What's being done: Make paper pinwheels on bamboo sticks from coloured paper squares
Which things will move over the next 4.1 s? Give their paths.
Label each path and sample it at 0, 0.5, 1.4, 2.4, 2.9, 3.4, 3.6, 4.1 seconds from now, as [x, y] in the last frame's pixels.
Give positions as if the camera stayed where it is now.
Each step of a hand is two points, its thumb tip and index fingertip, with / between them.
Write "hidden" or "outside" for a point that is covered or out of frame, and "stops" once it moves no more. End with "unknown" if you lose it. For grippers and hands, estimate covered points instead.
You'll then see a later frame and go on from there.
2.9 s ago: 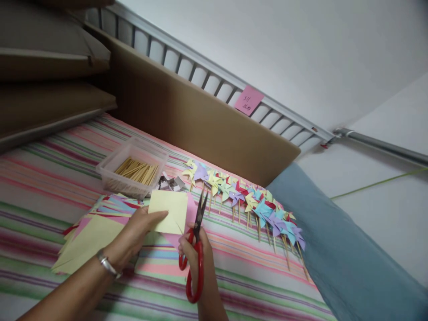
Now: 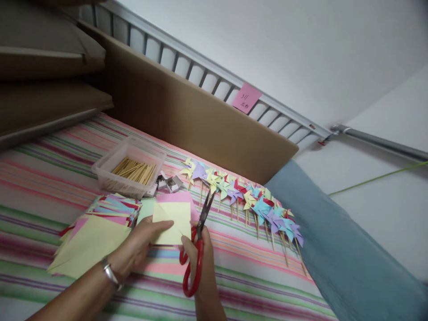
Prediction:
small yellow paper square: [172, 223] [151, 203] [152, 206] [150, 199] [167, 215] [190, 218] [184, 220] [164, 215]
red-handled scissors: [198, 237] [175, 257] [171, 255] [196, 247] [198, 254] [202, 253] stops
left hand: [177, 221]/[179, 217] [157, 204]/[156, 199] [156, 205]/[159, 200] [153, 199]/[154, 194] [171, 217]/[172, 213] [176, 221]/[173, 214] [173, 216]/[179, 225] [166, 213]/[167, 209]
right hand: [185, 233]/[190, 224] [165, 262]/[165, 254] [160, 263]/[160, 258] [201, 259]/[194, 237] [196, 227]/[193, 222] [203, 225]/[198, 223] [200, 232]/[191, 222] [175, 237]/[165, 232]

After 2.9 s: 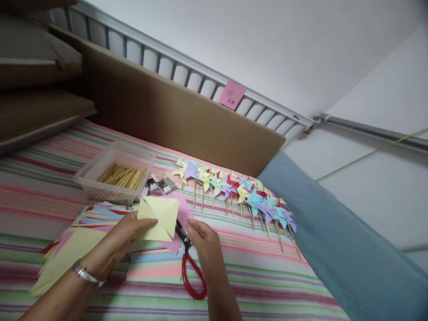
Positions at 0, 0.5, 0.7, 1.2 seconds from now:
small yellow paper square: [158, 218] [182, 218] [176, 221] [155, 218]
left hand: [162, 220]/[164, 216] [168, 223]/[165, 216] [163, 218]/[171, 226] [157, 216]/[159, 212]
right hand: [189, 226]/[186, 222] [195, 224]/[190, 222] [193, 231]/[183, 222] [168, 239]/[157, 235]

